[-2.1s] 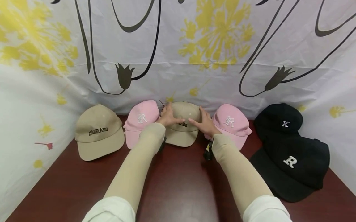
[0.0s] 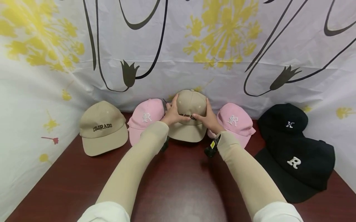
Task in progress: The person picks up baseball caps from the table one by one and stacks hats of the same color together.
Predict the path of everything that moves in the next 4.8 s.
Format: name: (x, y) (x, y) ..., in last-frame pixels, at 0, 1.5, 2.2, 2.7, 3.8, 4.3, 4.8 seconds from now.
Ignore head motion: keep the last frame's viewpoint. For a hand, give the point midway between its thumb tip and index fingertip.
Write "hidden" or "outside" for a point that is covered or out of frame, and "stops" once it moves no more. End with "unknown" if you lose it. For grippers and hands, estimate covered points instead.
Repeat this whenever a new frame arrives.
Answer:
beige Colorado baseball cap: (189, 115) (191, 131) (192, 153) (192, 170) (191, 173) (188, 174) (188, 174)
left hand: (187, 106) (186, 119) (188, 140) (188, 155) (182, 156) (173, 145) (157, 139)
right hand: (204, 106) (207, 117) (207, 138) (209, 152) (215, 148) (206, 136) (193, 130)

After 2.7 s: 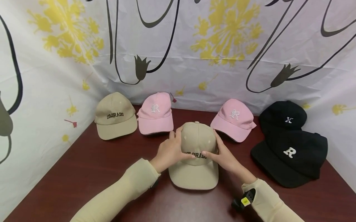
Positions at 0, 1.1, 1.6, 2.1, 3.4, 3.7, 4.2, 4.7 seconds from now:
left hand: (192, 141) (186, 141) (179, 131) (165, 126) (146, 125) (140, 125) (128, 125) (116, 125)
right hand: (211, 139) (217, 136) (209, 125) (198, 119) (172, 114) (163, 116) (151, 117) (139, 118)

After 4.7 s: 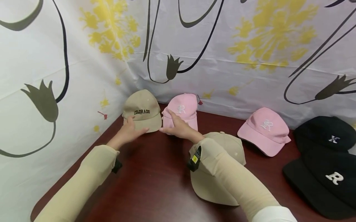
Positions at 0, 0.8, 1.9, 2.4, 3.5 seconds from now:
left hand: (144, 122) (134, 118) (134, 114) (136, 112) (136, 107)
right hand: (167, 118) (153, 116) (154, 113) (153, 114) (157, 107)

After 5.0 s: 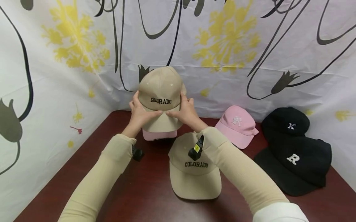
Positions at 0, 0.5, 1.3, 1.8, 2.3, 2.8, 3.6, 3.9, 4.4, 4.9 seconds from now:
beige Colorado baseball cap: hidden (175, 102) (191, 115) (194, 126) (196, 136) (196, 143) (195, 151) (195, 153) (195, 156) (194, 159)

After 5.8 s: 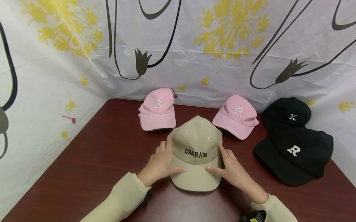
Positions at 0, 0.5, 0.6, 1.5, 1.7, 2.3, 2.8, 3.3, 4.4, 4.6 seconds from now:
left hand: (181, 152) (179, 143) (179, 141) (175, 126) (172, 122) (163, 113) (158, 111) (154, 111) (151, 112) (150, 113)
right hand: (217, 155) (223, 144) unknown

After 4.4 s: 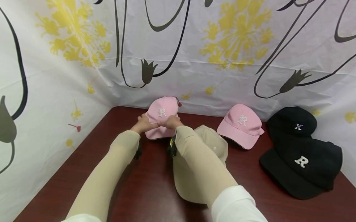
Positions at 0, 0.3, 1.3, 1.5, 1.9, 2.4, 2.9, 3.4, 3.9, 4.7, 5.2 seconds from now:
pink baseball cap with white R: (162, 117) (162, 117) (162, 117) (161, 118) (159, 117) (154, 116) (150, 115) (148, 116) (148, 125) (147, 148) (146, 156)
left hand: (155, 120) (155, 121) (154, 122) (155, 121) (154, 120) (146, 118) (141, 118) (138, 120) (138, 128) (137, 151) (136, 159)
right hand: (166, 122) (167, 125) (169, 127) (169, 125) (168, 125) (166, 122) (163, 119) (162, 121) (163, 129) (165, 158) (165, 166)

